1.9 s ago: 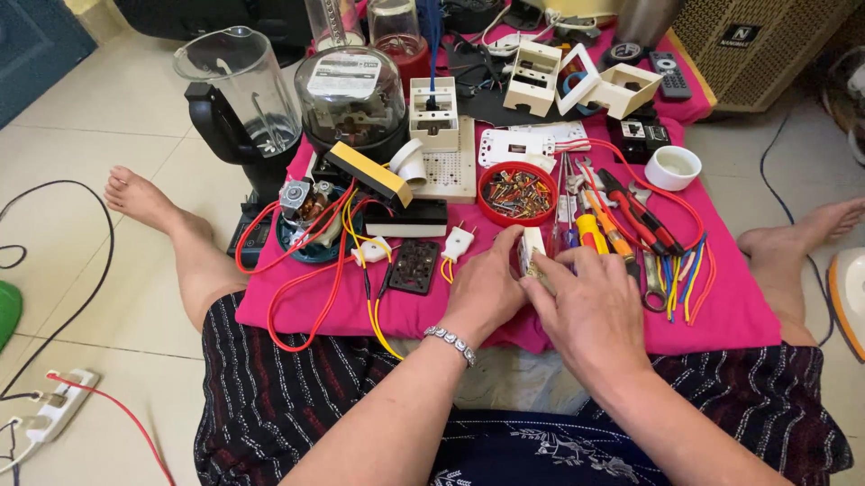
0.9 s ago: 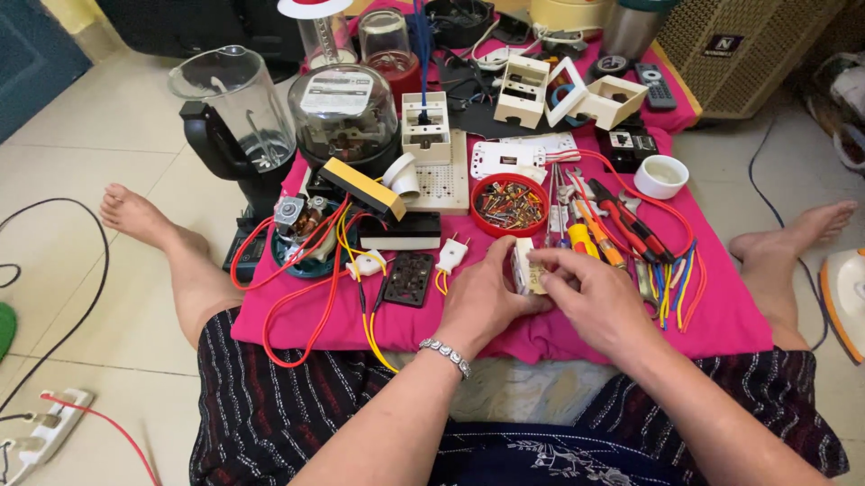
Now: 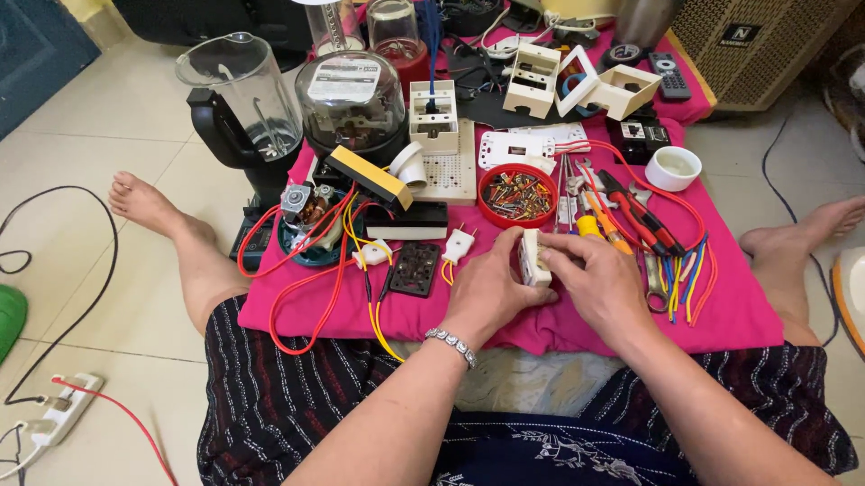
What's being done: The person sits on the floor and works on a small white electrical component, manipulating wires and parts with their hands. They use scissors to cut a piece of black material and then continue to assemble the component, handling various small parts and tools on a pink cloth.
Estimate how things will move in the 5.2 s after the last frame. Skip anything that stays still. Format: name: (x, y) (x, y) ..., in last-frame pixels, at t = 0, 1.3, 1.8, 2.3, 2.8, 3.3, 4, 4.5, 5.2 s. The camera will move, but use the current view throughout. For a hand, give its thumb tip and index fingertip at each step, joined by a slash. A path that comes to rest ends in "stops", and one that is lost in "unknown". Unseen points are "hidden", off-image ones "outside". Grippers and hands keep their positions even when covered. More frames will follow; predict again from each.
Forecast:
right hand: (549, 258)/(541, 244) (530, 239)/(551, 230) (539, 251)/(557, 238) (541, 242)/(558, 225) (535, 234)/(555, 221) (537, 240)/(556, 225) (528, 230)/(547, 216) stops

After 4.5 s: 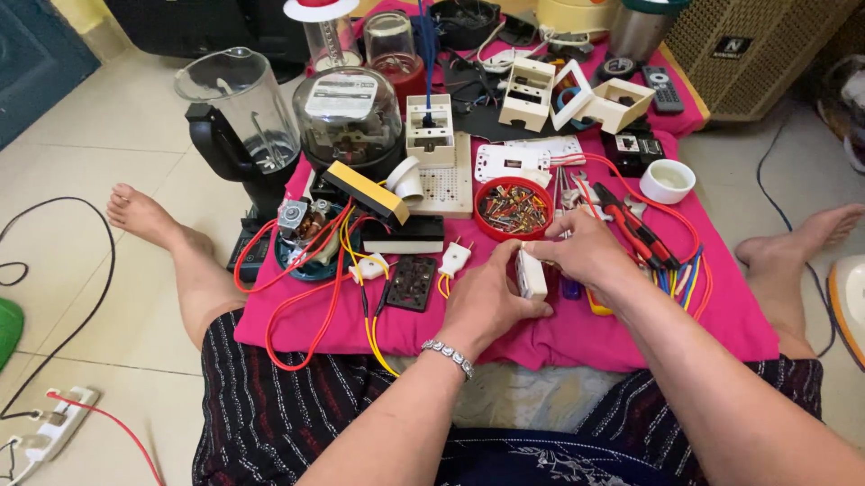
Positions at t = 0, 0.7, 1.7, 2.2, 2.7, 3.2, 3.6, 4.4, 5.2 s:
right hand: (532, 249)/(550, 236) (533, 244)/(550, 233) (522, 250)/(545, 236) (526, 261)/(547, 246) (526, 267)/(547, 251) (534, 287)/(553, 270) (534, 274)/(552, 258) (535, 270)/(551, 253) (538, 263)/(554, 245)

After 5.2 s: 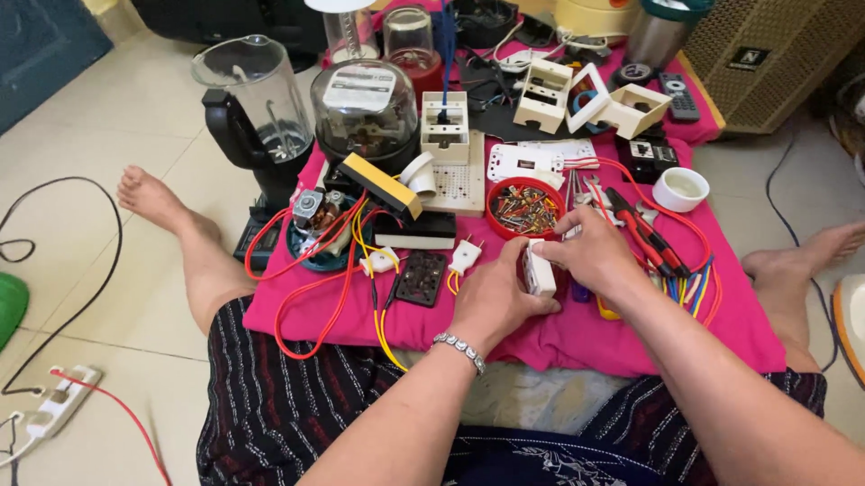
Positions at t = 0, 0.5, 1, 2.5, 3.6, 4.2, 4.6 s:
left hand: (557, 308)/(528, 247) (559, 307)/(531, 244) (556, 300)/(526, 239) (557, 304)/(525, 242) (548, 293)/(519, 239) stops
right hand: (542, 253)/(559, 235) (537, 246)/(554, 230) (536, 256)/(553, 238) (545, 273)/(563, 251) (536, 282)/(556, 257) (534, 277)/(554, 253) (539, 265)/(554, 244)

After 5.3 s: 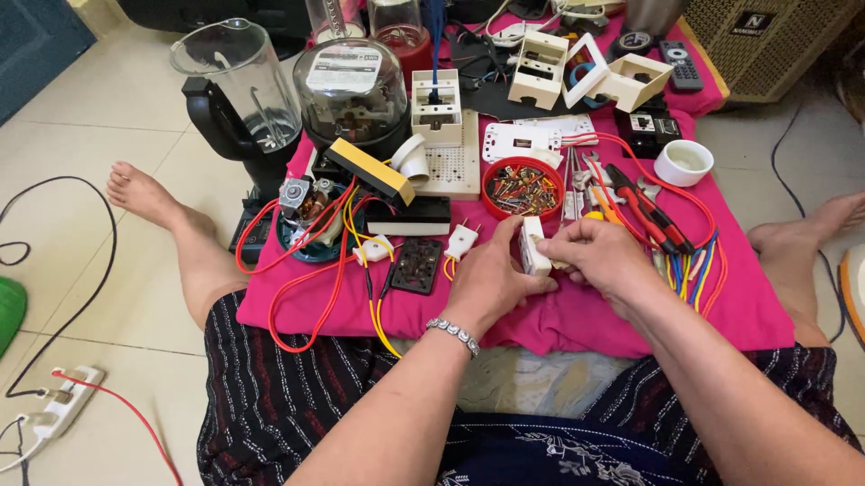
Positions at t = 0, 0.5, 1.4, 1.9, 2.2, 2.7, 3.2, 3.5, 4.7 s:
small white switch housing: (534, 246) (534, 245) (535, 246) (530, 242) (530, 247) (537, 247) (524, 220) (509, 223) (516, 236)
small worn sandpaper scrap: (557, 263) (552, 256) (552, 253) (542, 259) (522, 214) (533, 205) (597, 209) (574, 225) (589, 140)
left hand: (544, 284)/(518, 224) (544, 283)/(519, 225) (545, 288)/(521, 230) (542, 284)/(516, 229) (541, 285)/(512, 234) (546, 288)/(518, 229) (537, 250)/(528, 215) (519, 240)/(531, 220) (533, 162)/(517, 153)
right hand: (542, 248)/(552, 248) (536, 244)/(551, 246) (527, 241)/(537, 221) (515, 246)/(525, 218) (518, 212)/(527, 219) (538, 210)/(538, 211) (591, 219)/(602, 209) (586, 226)/(589, 223) (600, 142)/(602, 136)

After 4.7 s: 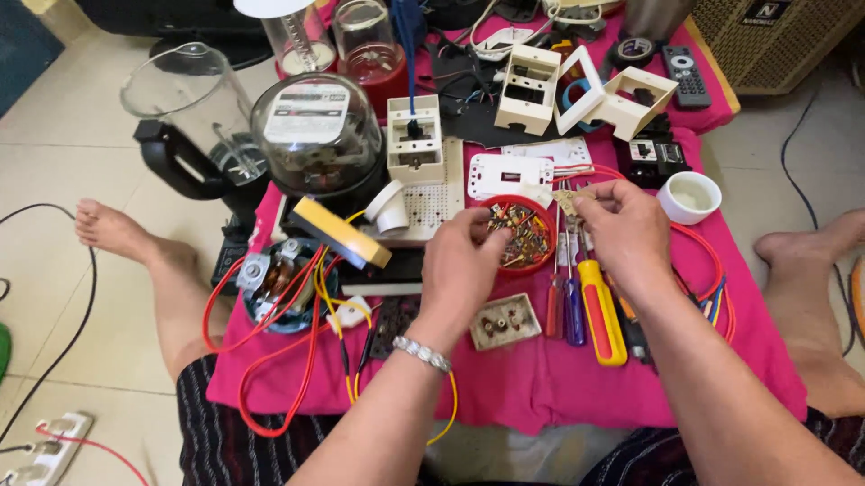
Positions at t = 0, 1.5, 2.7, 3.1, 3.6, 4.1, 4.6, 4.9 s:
black sandpaper sheet: (489, 124) (480, 122) (475, 101) (493, 92) (497, 69) (508, 64) (527, 49) (511, 93)
cream socket box with crossbar: (527, 89) (527, 89) (506, 100) (496, 79) (505, 60) (491, 63) (479, 66) (472, 68)
white faceplate frame: (580, 89) (580, 89) (556, 102) (562, 72) (554, 97) stops
left hand: (506, 235)/(488, 219) (469, 138)/(470, 132) (480, 97)/(453, 96) (489, 88)/(456, 79) (499, 67)/(465, 45) (515, 57)/(483, 29) (504, 53)/(484, 16) (490, 117)/(480, 98)
right hand: (580, 207)/(582, 199) (523, 147)/(512, 110) (539, 128)/(536, 136) (526, 96)/(531, 103) (542, 69)/(556, 79) (567, 56)/(565, 63) (573, 66)/(590, 62) (559, 128)/(572, 125)

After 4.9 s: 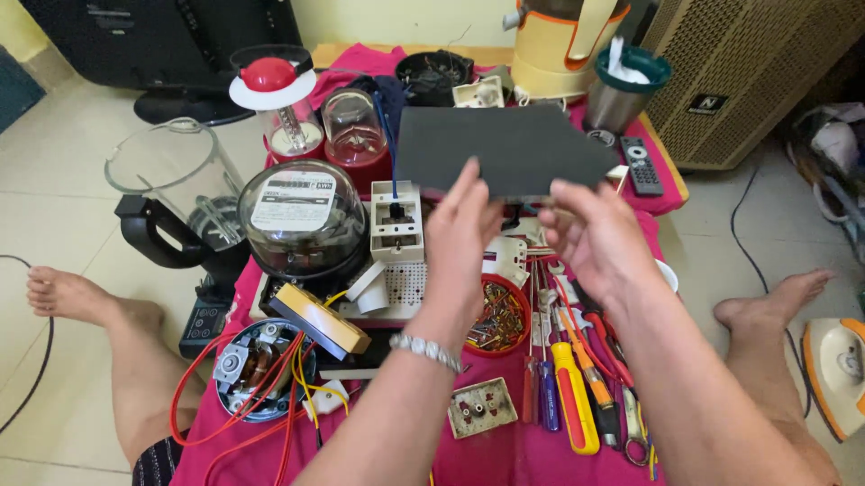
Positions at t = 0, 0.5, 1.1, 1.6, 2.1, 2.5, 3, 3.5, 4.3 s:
black sandpaper sheet: (503, 151) (507, 199) (478, 120) (484, 136) (490, 202) (503, 287) (495, 322) (479, 322) (492, 296)
blue-handled scissors: (518, 185) (518, 185) (518, 185) (529, 215) (541, 249) (595, 358) (636, 456) outside outside
left hand: (480, 183)/(470, 158) (476, 233)/(465, 206) (405, 158)/(413, 149) (413, 173)/(421, 164) (415, 233)/(428, 207) (429, 311)/(431, 263) (437, 348)/(418, 293) (424, 341)/(373, 294) (426, 310)/(373, 272)
right hand: (554, 185)/(569, 179) (553, 231)/(564, 207) (518, 205)/(515, 181) (517, 167)/(526, 182) (564, 241)/(555, 267) (608, 353)/(613, 346) (665, 476)/(643, 446) outside outside

